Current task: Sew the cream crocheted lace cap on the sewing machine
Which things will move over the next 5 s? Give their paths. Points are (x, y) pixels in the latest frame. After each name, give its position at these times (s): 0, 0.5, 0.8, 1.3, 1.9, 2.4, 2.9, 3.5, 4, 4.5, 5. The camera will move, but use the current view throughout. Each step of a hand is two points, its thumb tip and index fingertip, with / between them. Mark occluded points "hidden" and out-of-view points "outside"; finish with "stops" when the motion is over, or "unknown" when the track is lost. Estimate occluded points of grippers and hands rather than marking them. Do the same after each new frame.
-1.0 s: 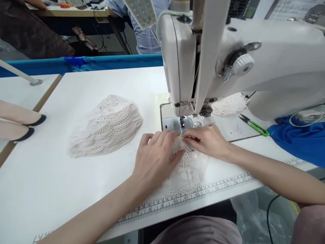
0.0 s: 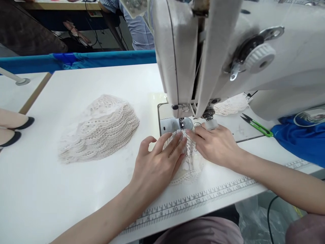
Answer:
cream crocheted lace piece: (187, 157) (188, 152) (187, 151) (188, 150) (183, 141) (185, 135) (185, 133) (185, 139) (184, 139) (182, 134) (182, 132)
left hand: (182, 150)/(187, 139) (182, 145)/(188, 134) (182, 145)/(186, 134) (182, 143)/(186, 132) (179, 159)/(178, 165) (183, 141)/(181, 145) (188, 140)/(166, 154) (182, 151)/(181, 154) (179, 156)/(188, 148) (178, 149)/(188, 140) (177, 141)/(186, 133)
right hand: (199, 136)/(190, 132) (199, 133)/(190, 129) (199, 133)/(190, 128) (200, 131)/(189, 125) (199, 150)/(200, 154) (197, 135)/(188, 135) (189, 136)/(188, 136) (194, 146)/(193, 148) (196, 146)/(194, 151) (195, 139)/(192, 144) (194, 132)/(190, 136)

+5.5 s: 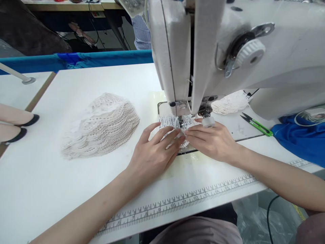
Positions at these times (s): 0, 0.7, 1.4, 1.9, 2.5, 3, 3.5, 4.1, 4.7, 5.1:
cream crocheted lace piece: (180, 129) (177, 120) (177, 119) (176, 117) (174, 116) (173, 116) (182, 147) (188, 145) (188, 144) (184, 135)
left hand: (177, 145)/(186, 139) (178, 142)/(185, 133) (179, 142)/(184, 133) (178, 139)/(183, 130) (178, 138)/(182, 129) (174, 136)/(175, 122) (175, 139)/(182, 132) (184, 147)/(187, 135) (185, 149)/(186, 134) (177, 148)/(181, 145)
right hand: (193, 135)/(188, 141) (189, 134)/(186, 133) (188, 136)/(187, 130) (187, 134)/(188, 129) (186, 133)/(186, 127) (191, 130)/(188, 128) (195, 134)/(185, 134) (196, 131)/(188, 130) (193, 133)/(187, 132) (186, 160)/(184, 138)

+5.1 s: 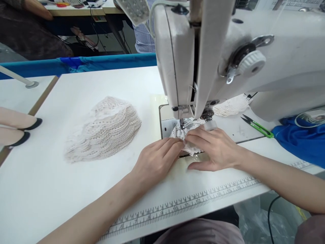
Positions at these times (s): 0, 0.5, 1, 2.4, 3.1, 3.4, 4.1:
cream crocheted lace piece: (186, 137) (186, 143) (186, 141) (182, 130) (180, 127) (179, 124) (173, 115)
left hand: (179, 150)/(183, 147) (178, 152)/(184, 142) (179, 148)/(185, 138) (177, 143)/(186, 136) (180, 144)/(184, 135) (180, 144)/(184, 135) (178, 138)/(178, 125)
right hand: (188, 162)/(186, 140) (198, 142)/(190, 146) (198, 140)/(190, 145) (193, 138)/(186, 138) (193, 138)/(186, 136) (189, 138)/(187, 134) (192, 133)/(194, 131)

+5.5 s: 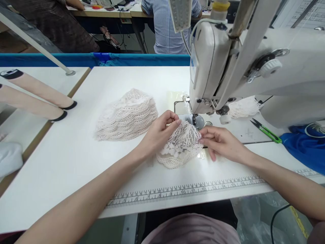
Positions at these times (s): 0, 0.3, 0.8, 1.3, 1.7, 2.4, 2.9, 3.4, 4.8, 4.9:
cream crocheted lace piece: (180, 145) (182, 147) (183, 147) (188, 149) (185, 149) (186, 146) (186, 146) (188, 151) (186, 130) (186, 130)
left hand: (182, 120)/(179, 125) (192, 141)/(193, 129) (192, 140)/(190, 139) (194, 140)/(188, 143) (194, 139)/(195, 139) (189, 138)/(193, 138) (185, 138)/(193, 139) (188, 142)/(200, 137) (193, 140)/(199, 135) (192, 139)/(199, 133)
right hand: (198, 141)/(199, 143) (195, 147)/(197, 138) (198, 146)/(196, 135) (200, 141)/(195, 136) (199, 140)/(200, 139) (200, 140)/(198, 137) (200, 143)/(197, 138) (202, 144)/(202, 145) (207, 132)/(197, 130) (208, 132)/(199, 131)

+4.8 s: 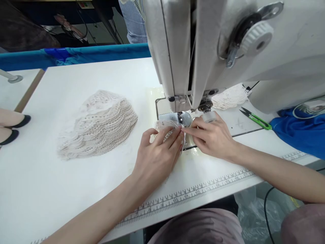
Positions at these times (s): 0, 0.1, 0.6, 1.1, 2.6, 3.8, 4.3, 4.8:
cream crocheted lace piece: (171, 132) (170, 132) (172, 132) (172, 129) (171, 128) (173, 128) (170, 125) (169, 121)
left hand: (180, 143)/(187, 136) (179, 142)/(186, 134) (179, 141)/(187, 132) (179, 137)/(186, 128) (162, 142)/(174, 142) (176, 144)/(185, 137) (177, 141)/(183, 135) (177, 135)/(184, 129)
right hand: (194, 131)/(184, 130) (195, 132)/(186, 131) (195, 130)/(185, 128) (195, 128)/(190, 128) (186, 132)/(182, 133) (192, 132)/(190, 138) (193, 129)/(189, 136) (192, 126)/(187, 130)

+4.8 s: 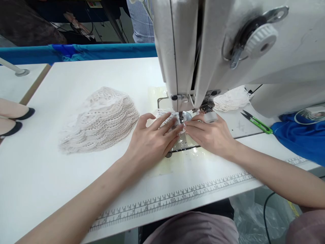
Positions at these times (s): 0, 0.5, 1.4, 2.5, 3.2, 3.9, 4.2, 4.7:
cream crocheted lace piece: (170, 120) (170, 121) (169, 115) (170, 115) (172, 123) (183, 143) (187, 135) (188, 133)
left hand: (177, 135)/(185, 129) (178, 144)/(185, 136) (179, 136)/(185, 127) (179, 137)/(185, 128) (168, 128)/(177, 122) (171, 138)/(187, 129) (174, 141)/(189, 133) (182, 146)/(190, 136)
right hand: (193, 127)/(188, 130) (189, 135)/(188, 133) (189, 129)/(187, 124) (188, 129)/(188, 123) (192, 130)/(184, 131) (185, 139)/(188, 131) (191, 128)/(190, 121) (195, 126)/(186, 120)

